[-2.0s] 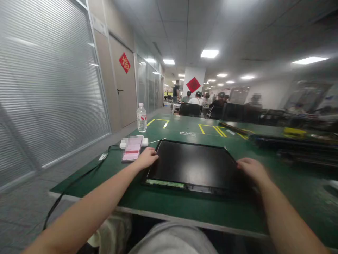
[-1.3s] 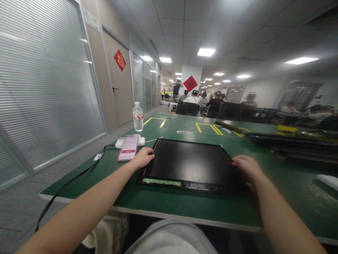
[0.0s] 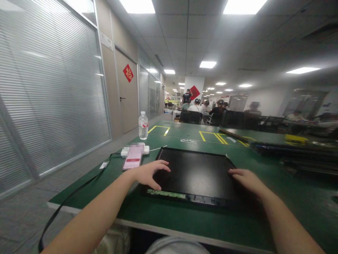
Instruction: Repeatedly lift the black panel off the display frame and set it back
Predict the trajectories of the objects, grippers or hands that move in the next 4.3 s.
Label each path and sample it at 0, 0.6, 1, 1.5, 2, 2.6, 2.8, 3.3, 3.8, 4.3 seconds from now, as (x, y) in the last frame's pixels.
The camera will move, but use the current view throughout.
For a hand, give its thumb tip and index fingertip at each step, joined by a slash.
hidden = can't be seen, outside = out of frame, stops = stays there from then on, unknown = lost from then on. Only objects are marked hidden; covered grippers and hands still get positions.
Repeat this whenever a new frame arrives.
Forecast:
left hand: (159, 192)/(170, 172) (160, 190)/(171, 174) (158, 167)/(161, 163) (154, 167)/(161, 163) (154, 167)/(159, 161) (155, 169)/(164, 160) (156, 166)/(164, 155) (158, 161)/(159, 151) (163, 158)/(160, 151) (160, 163)/(161, 161)
right hand: (234, 176)/(228, 174) (234, 175)/(228, 174) (240, 174)/(236, 174) (242, 179)/(236, 175) (244, 180)/(236, 176) (242, 179)/(236, 176) stops

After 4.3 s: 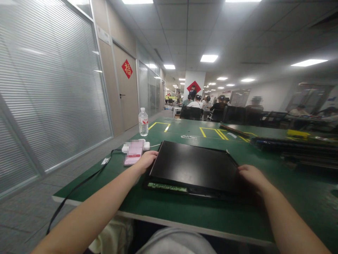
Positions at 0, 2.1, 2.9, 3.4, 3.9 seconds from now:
black flat panel: (194, 164) (200, 154) (232, 154) (250, 155) (250, 157)
left hand: (160, 159)/(162, 156) (158, 146)/(158, 148) (164, 154)/(163, 151) (165, 160)/(165, 156) (164, 163)/(165, 158)
right hand: (241, 173)/(236, 172) (247, 155)/(244, 155) unknown

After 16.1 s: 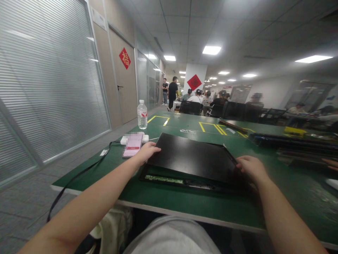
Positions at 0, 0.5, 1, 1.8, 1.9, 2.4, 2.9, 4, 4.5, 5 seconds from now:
left hand: (162, 150)/(160, 147) (162, 149)/(161, 144) (163, 148)/(162, 143) (161, 155)/(160, 153) (161, 155)/(159, 153) (161, 155)/(159, 155) (161, 157)/(157, 156) (153, 154)/(159, 156) stops

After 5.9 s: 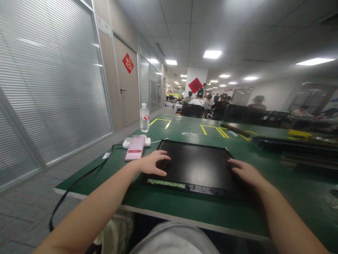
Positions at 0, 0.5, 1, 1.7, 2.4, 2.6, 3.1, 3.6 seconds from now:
left hand: (164, 175)/(170, 160) (160, 181)/(172, 162) (160, 180)/(171, 165) (160, 158)/(163, 154) (159, 151)/(162, 141) (159, 150)/(160, 142) (163, 148)/(157, 140) (163, 153)/(162, 151)
right hand: (234, 168)/(227, 162) (233, 170)/(226, 164) (232, 170)/(226, 164) (240, 168)/(236, 165) stops

